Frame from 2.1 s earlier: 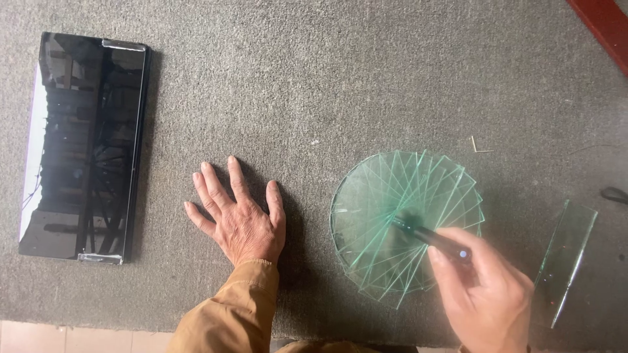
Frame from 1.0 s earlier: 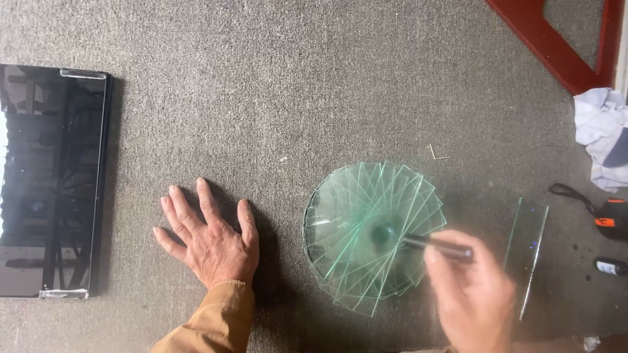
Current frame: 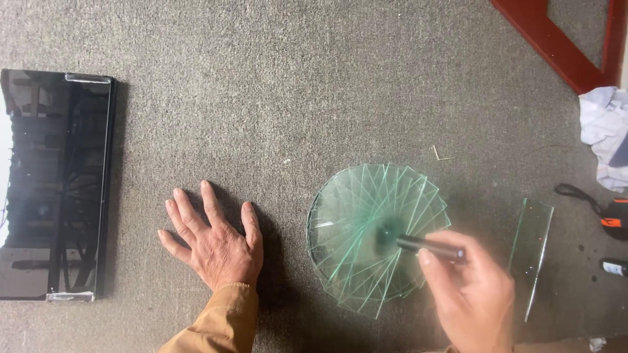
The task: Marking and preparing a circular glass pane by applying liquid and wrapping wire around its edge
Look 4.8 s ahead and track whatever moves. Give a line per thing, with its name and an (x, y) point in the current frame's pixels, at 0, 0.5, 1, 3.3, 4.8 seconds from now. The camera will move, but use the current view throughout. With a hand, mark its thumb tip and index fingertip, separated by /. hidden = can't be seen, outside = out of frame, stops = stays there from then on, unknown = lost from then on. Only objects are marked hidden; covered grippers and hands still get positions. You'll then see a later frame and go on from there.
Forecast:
small black flashlight with clip: (430, 247) (446, 264) (476, 296) (492, 208) (492, 208)
small glue bottle with white label: (614, 268) (614, 268) (614, 268) (614, 268) (466, 323)
black bottle cap: hidden outside outside outside (434, 328)
right hand: (425, 258)/(427, 240) (465, 270)/(452, 260) (479, 286)/(473, 289) (547, 291)/(554, 300) (489, 351)/(469, 334)

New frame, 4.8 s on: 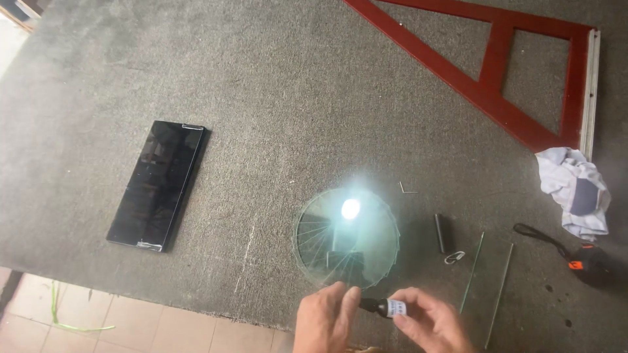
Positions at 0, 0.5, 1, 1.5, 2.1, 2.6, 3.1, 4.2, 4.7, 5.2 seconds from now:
small glue bottle with white label: (394, 309) (367, 311) (388, 285) (366, 262) (363, 251) (362, 249) (372, 250) hidden hidden (480, 329)
black bottle cap: (364, 304) (336, 299) (259, 225) (266, 203) (266, 202) (267, 203) (267, 203) hidden hidden (396, 287)
left hand: (358, 289)/(347, 315) (328, 283)/(318, 307) (250, 232)/(254, 247) (261, 209)/(256, 215) (261, 207)/(257, 215) (263, 208)/(259, 215) (261, 207)/(259, 215) (470, 212)/(466, 217) unknown
right hand: (396, 320)/(389, 311) (359, 318)/(359, 307) (378, 285)/(385, 271) (354, 256)/(361, 242) (347, 243)/(348, 232) (345, 229)/(344, 226) (350, 237)/(355, 232) unknown

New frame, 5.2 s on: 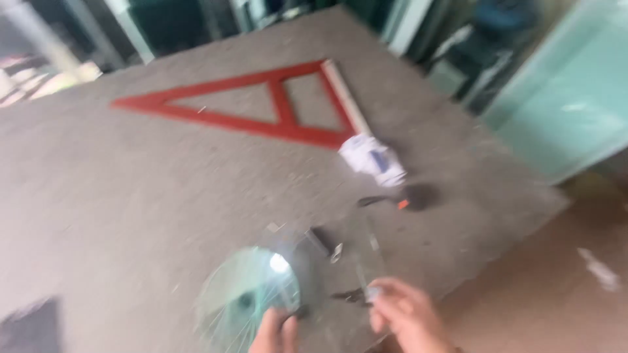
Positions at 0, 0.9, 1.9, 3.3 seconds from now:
small glue bottle with white label: (371, 295) (385, 316) (257, 303) (308, 291)
black bottle cap: (297, 314) (349, 326) outside (221, 349)
left hand: (300, 320)/(299, 326) (354, 327)/(349, 330) outside outside
right hand: (374, 297)/(371, 295) (389, 324)/(382, 315) (246, 314)/(242, 304) (302, 294)/(299, 294)

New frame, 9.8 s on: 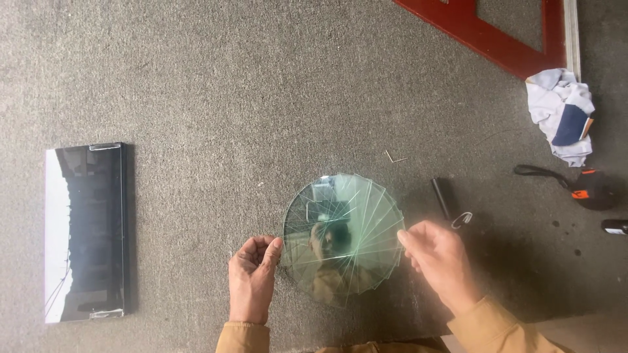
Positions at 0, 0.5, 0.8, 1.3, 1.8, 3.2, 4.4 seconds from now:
left hand: (280, 242)/(280, 244) (278, 241)/(272, 240) (279, 242)/(276, 241) (280, 242)/(281, 249) (289, 269)/(270, 257) (341, 292)/(267, 259) (325, 263)/(290, 222)
right hand: (403, 236)/(406, 248) (402, 235)/(417, 248) (402, 236)/(408, 241) (402, 234)/(408, 244) (399, 214)/(410, 217) (358, 205)/(390, 182) (357, 252)/(360, 266)

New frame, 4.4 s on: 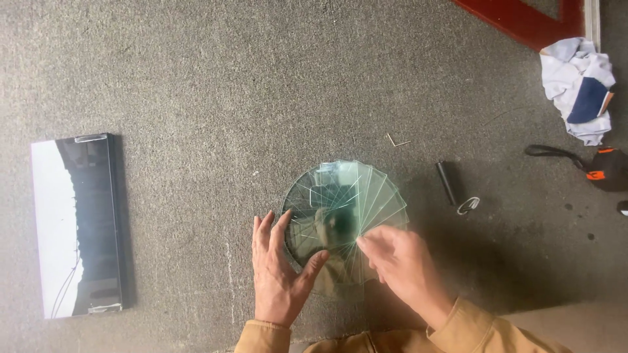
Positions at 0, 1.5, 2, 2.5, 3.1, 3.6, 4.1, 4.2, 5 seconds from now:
left hand: (326, 253)/(288, 212) (356, 298)/(346, 291) (353, 294)/(339, 288) (348, 291)/(345, 292) stops
right hand: (358, 241)/(362, 255) (373, 157)/(372, 152) (355, 161)/(356, 163) (355, 160)/(357, 163) (356, 159)/(358, 163) (362, 150)/(360, 159) (363, 159)/(359, 160) (363, 160)/(359, 159) (424, 146)/(423, 141)

